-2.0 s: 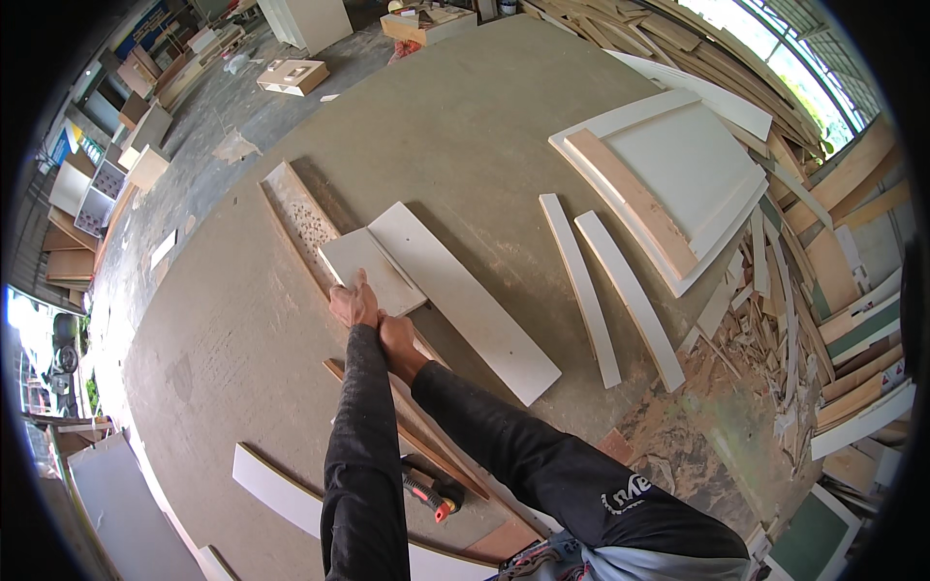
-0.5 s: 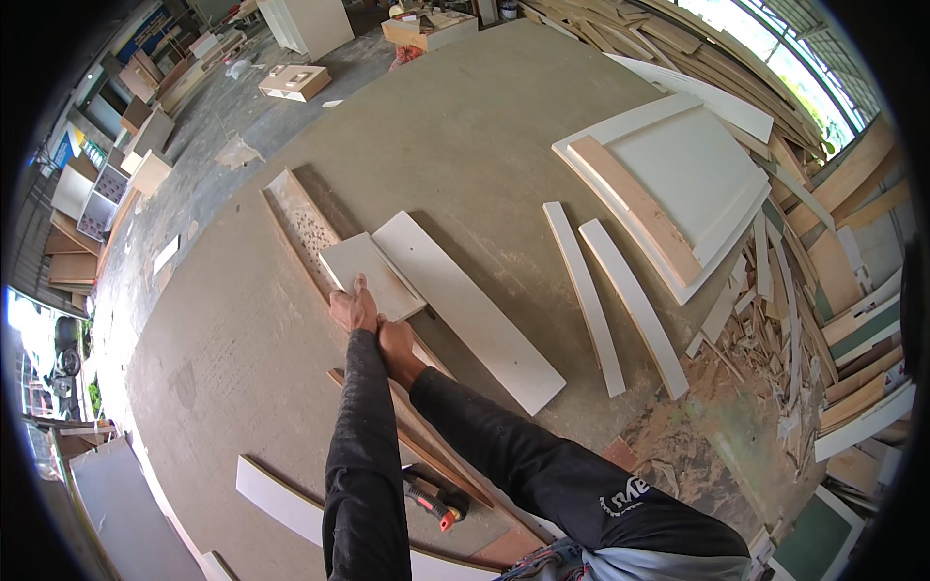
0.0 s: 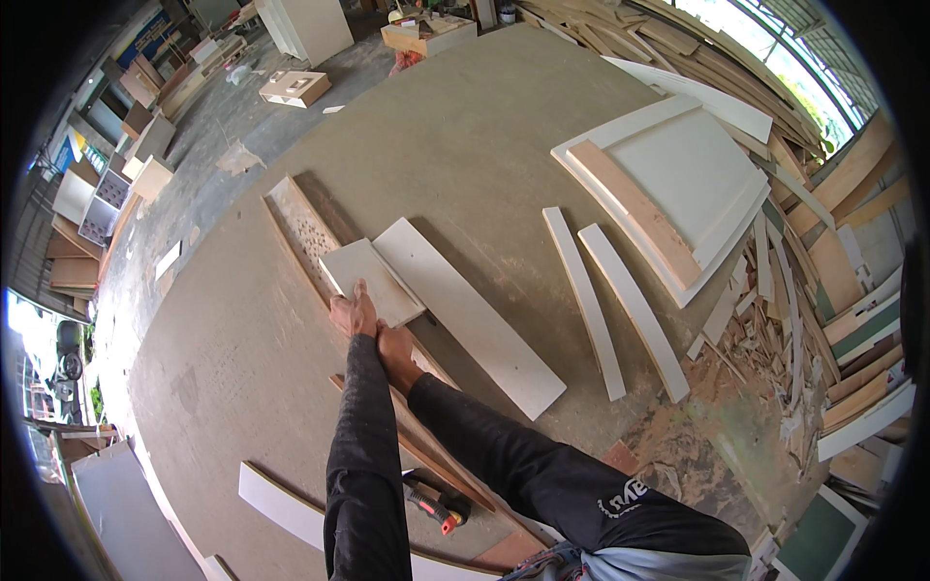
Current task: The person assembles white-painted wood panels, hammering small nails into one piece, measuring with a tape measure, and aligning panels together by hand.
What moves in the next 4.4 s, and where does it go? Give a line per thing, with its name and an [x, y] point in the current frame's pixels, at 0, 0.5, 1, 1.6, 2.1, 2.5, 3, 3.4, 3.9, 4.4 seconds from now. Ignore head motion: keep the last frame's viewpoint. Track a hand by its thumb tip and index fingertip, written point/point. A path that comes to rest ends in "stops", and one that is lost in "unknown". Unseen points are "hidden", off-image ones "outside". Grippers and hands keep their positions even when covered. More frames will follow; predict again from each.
small white rectangular panel: [372, 285] [367, 286] [360, 289] [303, 314] [291, 376] [288, 378] [290, 373] [289, 399] [446, 482] [738, 418]
short thin wood strip: hidden hidden hidden [372, 259] [415, 278] [411, 269] [371, 161] [642, 394] [573, 333] [573, 333]
left hand: [356, 284]/[342, 300] [355, 284]/[340, 298] [350, 284]/[335, 299] [288, 319]/[298, 328] [281, 385]/[287, 396] [280, 387]/[283, 392] [280, 384]/[284, 386] [281, 411]/[288, 410] [442, 497]/[432, 477] [721, 420]/[712, 407]
right hand: [374, 319]/[376, 333] [374, 321]/[373, 332] [367, 316]/[371, 333] [346, 299]/[355, 307] [371, 242]/[371, 234] [358, 225]/[361, 221] [405, 174]/[416, 173] [656, 415]/[660, 412] [649, 447]/[643, 438] [763, 451]/[754, 443]

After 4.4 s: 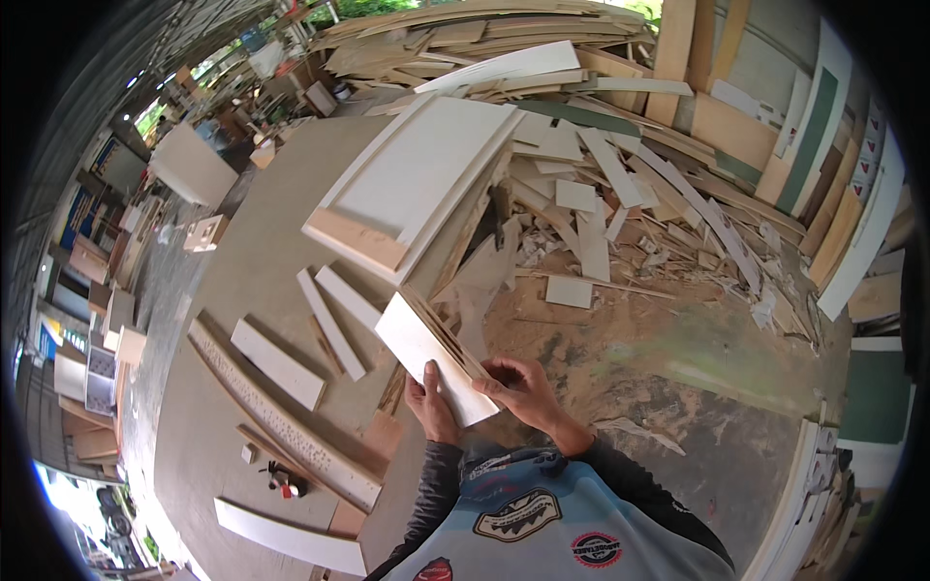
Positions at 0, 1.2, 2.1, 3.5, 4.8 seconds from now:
small white rectangular panel: [437, 357] [446, 200] [419, 165] [373, 206] [370, 208]
long white strip with bare wood underside: [455, 182] [455, 182] [455, 182] [455, 182] [472, 207]
left hand: [426, 365]/[429, 356] [425, 236]/[426, 239] [419, 206]/[421, 210] [391, 266]/[368, 276] [423, 282]/[393, 271]
right hand: [478, 382]/[478, 376] [543, 172]/[537, 183] [509, 167]/[510, 171] [385, 213]/[389, 203] [504, 131]/[492, 125]

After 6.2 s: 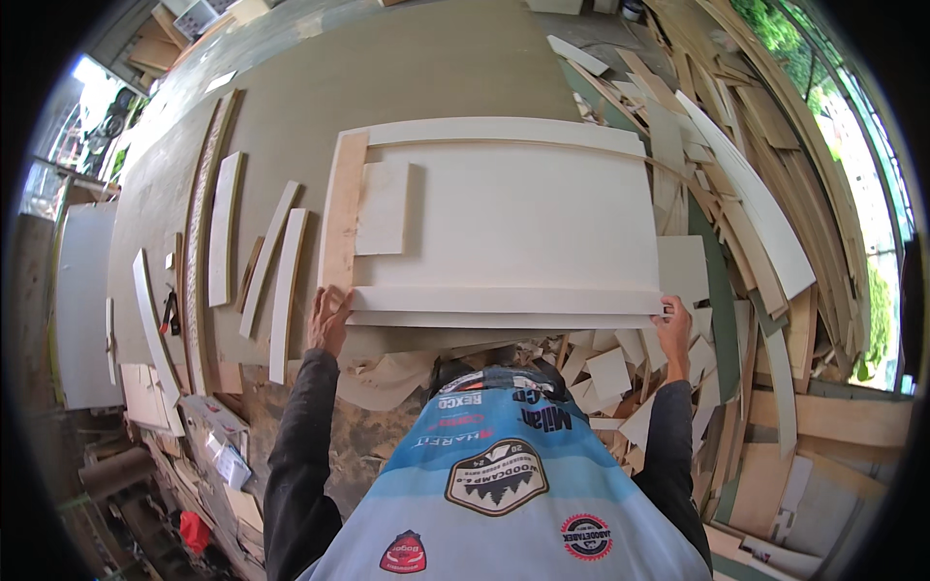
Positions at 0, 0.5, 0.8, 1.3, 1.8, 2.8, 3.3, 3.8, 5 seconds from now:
long white strip with bare wood underside: [504, 301] [506, 299] [507, 293] [507, 281] [509, 280] [524, 297] [518, 285] [519, 272] [537, 292]
left hand: [343, 314]/[353, 291] [350, 314]/[353, 294] [348, 309]/[353, 290] [351, 302]/[347, 277] [354, 290]/[336, 265] [351, 323]/[336, 302] [381, 315]/[360, 292] [404, 317]/[381, 295] [406, 432]/[402, 429]
right hand: [656, 317]/[663, 301] [656, 316]/[660, 291] [656, 312]/[658, 284] [654, 306]/[656, 276] [660, 310]/[658, 283] [672, 317]/[669, 288] [677, 292]/[672, 292] [671, 282]/[662, 292] [680, 325]/[683, 317]

